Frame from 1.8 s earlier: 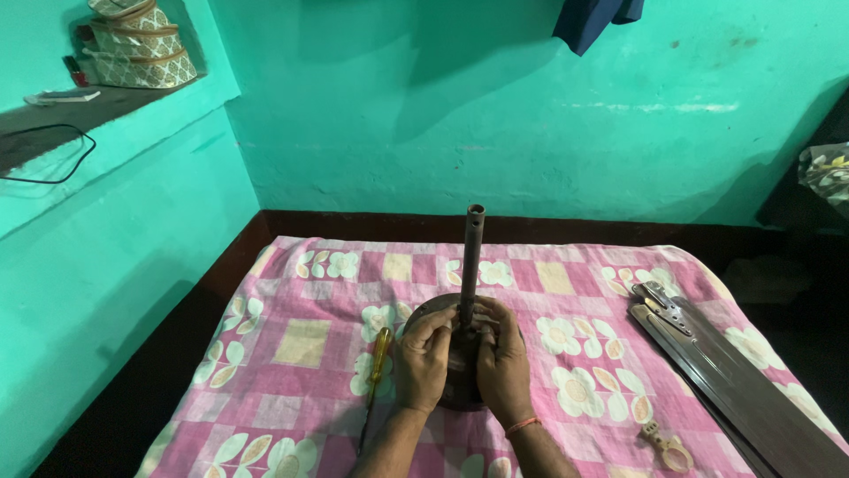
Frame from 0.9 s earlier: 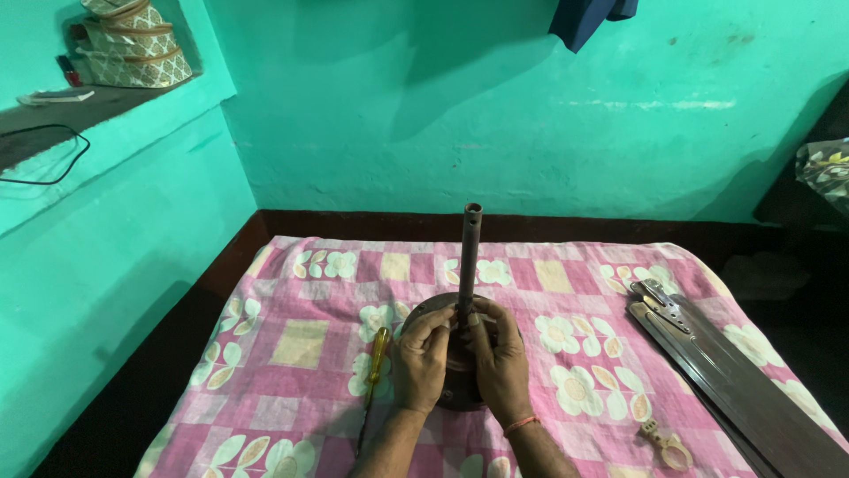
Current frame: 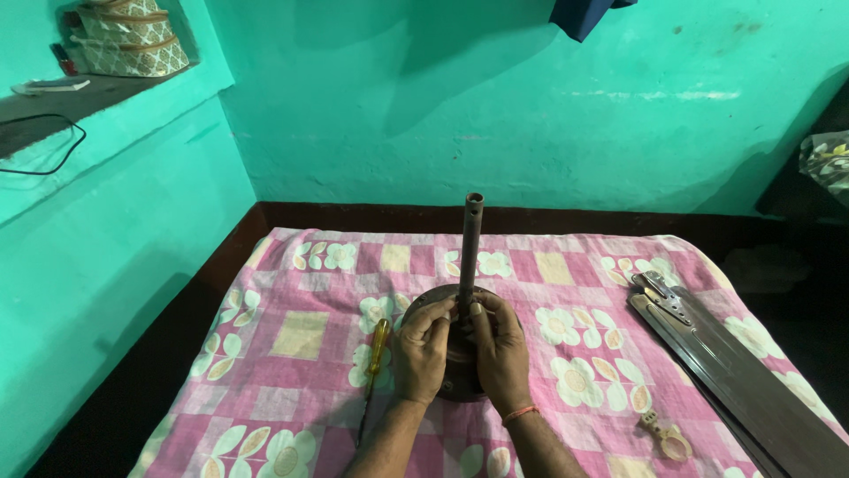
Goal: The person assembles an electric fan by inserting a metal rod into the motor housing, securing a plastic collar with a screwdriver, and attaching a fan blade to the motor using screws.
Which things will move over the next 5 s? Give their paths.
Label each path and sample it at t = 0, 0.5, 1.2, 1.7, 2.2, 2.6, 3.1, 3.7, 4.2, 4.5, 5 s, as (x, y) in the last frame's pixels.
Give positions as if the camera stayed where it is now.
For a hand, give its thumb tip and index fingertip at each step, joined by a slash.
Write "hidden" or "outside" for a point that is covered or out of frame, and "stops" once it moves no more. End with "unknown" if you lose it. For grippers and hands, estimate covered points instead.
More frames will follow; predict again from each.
left hand: (445, 314)/(454, 301) (443, 315)/(453, 302) (441, 314)/(455, 303) (442, 313)/(456, 303) (440, 315)/(453, 301) (456, 304)/(453, 280) (475, 289)/(471, 278) (481, 282)/(467, 281) (481, 279)/(459, 276) (476, 267)/(475, 257) (484, 265)/(472, 261)
right hand: (475, 309)/(469, 296) (474, 309)/(473, 295) (475, 308)/(470, 299) (475, 310)/(472, 298) (476, 308)/(471, 303) (510, 329)/(518, 299) (500, 336)/(497, 313) stops

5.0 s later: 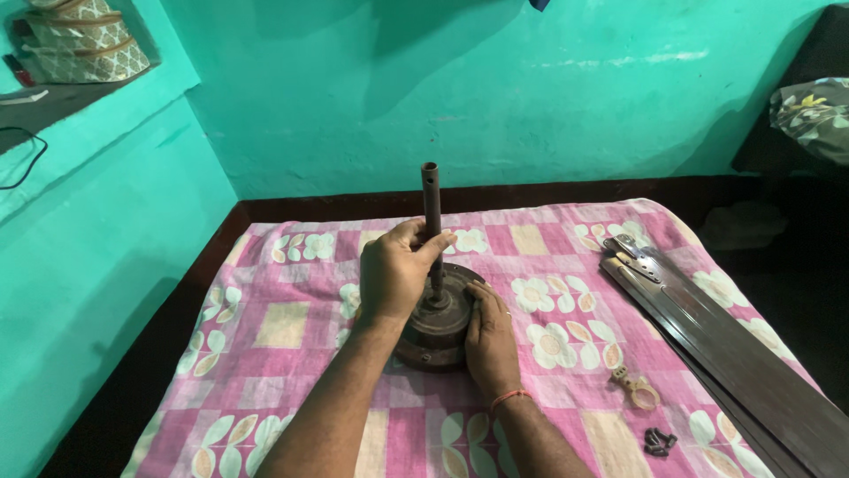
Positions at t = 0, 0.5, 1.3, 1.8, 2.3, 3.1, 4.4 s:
beige plastic collar: (635, 390) (635, 390) (635, 390) (635, 390) (635, 390) (635, 390) (617, 374)
left hand: (451, 236)/(440, 234) (452, 236)/(445, 232) (462, 234)/(437, 235) (463, 235)/(436, 238) (459, 237)/(433, 239) (539, 330)/(528, 327) (590, 366)/(586, 365)
right hand: (476, 307)/(468, 288) (477, 306)/(470, 289) (477, 307)/(471, 289) (477, 308)/(470, 290) (477, 309)/(470, 290) (636, 352)/(643, 354) (613, 372)/(613, 360)

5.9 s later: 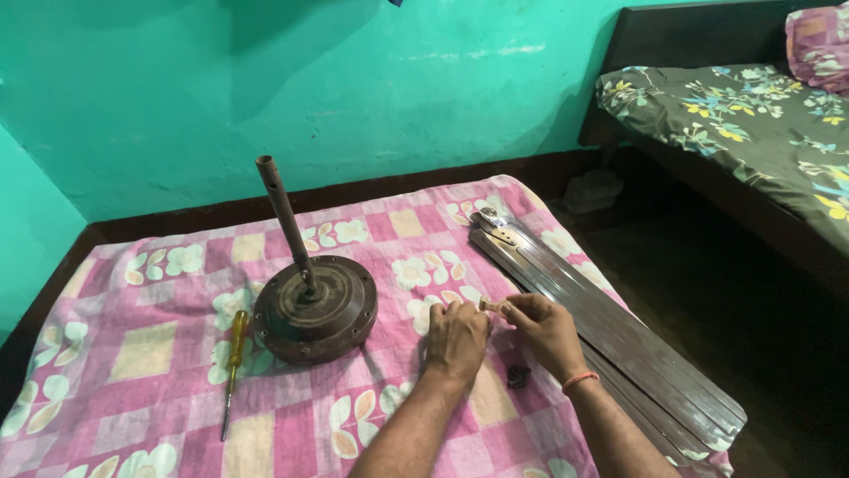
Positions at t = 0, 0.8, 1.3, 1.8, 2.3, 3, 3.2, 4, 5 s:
beige plastic collar: (494, 307) (342, 305) (315, 294) (319, 291) stops
left hand: (485, 321)/(483, 331) (305, 303)/(305, 295) (291, 307)/(291, 300) (312, 305)/(311, 296) (318, 300)/(298, 303) (315, 297)/(305, 296) (315, 298)/(309, 295) (315, 300)/(306, 301) (316, 295)/(305, 278)
right hand: (507, 308)/(506, 304) (362, 305)/(361, 300) (333, 296)/(339, 292) (339, 290)/(343, 285) (337, 291)/(342, 286) (337, 292)/(342, 287) (337, 294)/(342, 289) (336, 298)/(342, 292) (336, 294)/(340, 282)

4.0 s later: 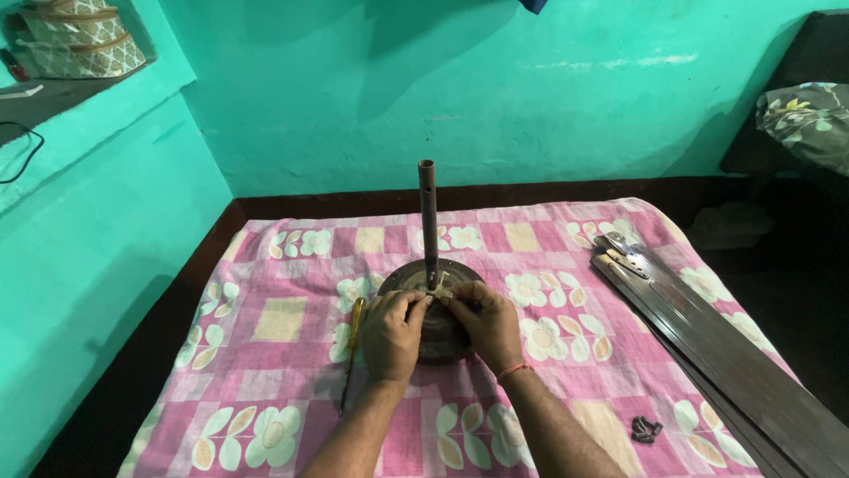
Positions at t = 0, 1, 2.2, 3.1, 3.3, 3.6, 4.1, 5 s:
yellow-handled screwdriver: (353, 349) (353, 349) hidden (349, 361) (348, 355) (357, 307) (359, 303) (361, 329)
left hand: (427, 298)/(419, 297) (430, 293)/(421, 275) (411, 286)/(404, 270) (358, 311)/(354, 300) (356, 306)/(351, 290) (353, 276)/(339, 248) (323, 300)/(303, 289) (334, 343)/(304, 339)

